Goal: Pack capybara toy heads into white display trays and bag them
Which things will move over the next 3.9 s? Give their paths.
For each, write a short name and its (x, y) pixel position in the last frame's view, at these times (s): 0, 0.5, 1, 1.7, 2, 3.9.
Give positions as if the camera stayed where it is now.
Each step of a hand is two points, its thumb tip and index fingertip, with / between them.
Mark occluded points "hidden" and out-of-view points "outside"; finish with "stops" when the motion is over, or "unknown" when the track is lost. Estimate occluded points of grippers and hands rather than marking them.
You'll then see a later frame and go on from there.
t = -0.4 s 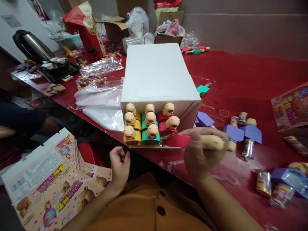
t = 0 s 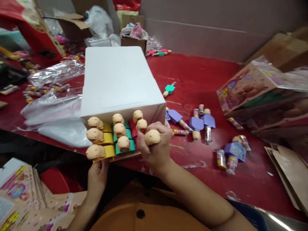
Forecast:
capybara display box with white-lined lid: (123, 106) (127, 109) (125, 114) (134, 116) (135, 116) (138, 114)
red capybara toy: (146, 140) (156, 133) (141, 150) stops
green capybara toy: (125, 146) (125, 146) (125, 146) (125, 146) (125, 146) (258, 151)
left hand: (107, 156)/(108, 158) (106, 158)/(110, 160) (102, 159)/(104, 163) (102, 157)/(106, 161) (102, 157)/(107, 159) (112, 160)/(113, 164)
right hand: (141, 131)/(149, 131) (148, 132)/(156, 130) (174, 153)/(177, 151) (166, 157)/(165, 155) (166, 157)/(165, 155) (269, 155)/(269, 122)

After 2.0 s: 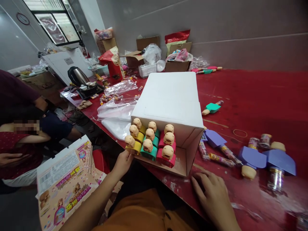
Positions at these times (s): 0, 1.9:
green capybara toy: (149, 149) (299, 180)
left hand: (133, 151)/(135, 156) (140, 156)/(139, 162)
right hand: (193, 179)/(193, 178) outside

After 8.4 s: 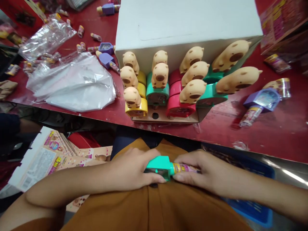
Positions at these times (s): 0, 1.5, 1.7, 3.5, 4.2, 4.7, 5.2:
capybara display box with white-lined lid: (185, 51) (185, 51) (185, 51) (177, 57) (171, 53) (172, 51) (173, 49)
green capybara toy: (160, 167) hidden (273, 96) (219, 88) stops
purple capybara toy: (262, 101) (262, 101) (262, 101) (151, 119) (149, 105) (146, 85) (146, 85)
left hand: (163, 180)/(156, 168) (170, 141)/(171, 135) (166, 139)/(168, 132) (133, 120)/(128, 113) (132, 119)/(132, 107) unknown

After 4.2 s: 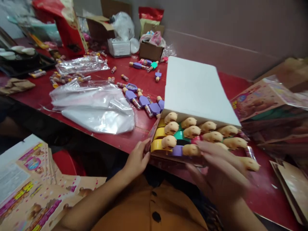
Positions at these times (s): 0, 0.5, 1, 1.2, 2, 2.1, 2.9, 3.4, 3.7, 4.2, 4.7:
capybara display box with white-lined lid: (195, 116) (194, 114) (193, 113) (192, 112) (228, 106) (228, 108) (198, 135) (195, 129) (195, 128) (198, 130) (198, 130)
purple capybara toy: (195, 153) (202, 143) (202, 143) (202, 143) (202, 143) (202, 143) hidden hidden hidden hidden hidden

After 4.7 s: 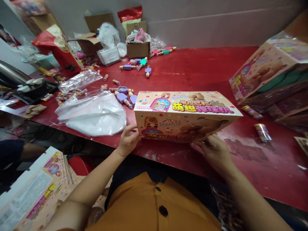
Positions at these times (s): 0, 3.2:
left hand: (142, 134)/(143, 131) (129, 141)/(133, 133)
right hand: (194, 138)/(193, 140) (130, 110)/(129, 114)

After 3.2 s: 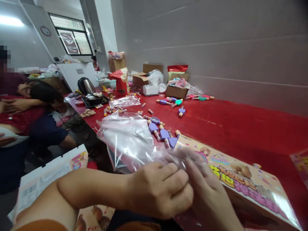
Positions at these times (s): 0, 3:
clear plastic bag: (144, 157) (119, 175)
left hand: (183, 193)/(185, 185) (125, 135)/(120, 135)
right hand: (184, 162)/(174, 158) (155, 184)/(160, 169)

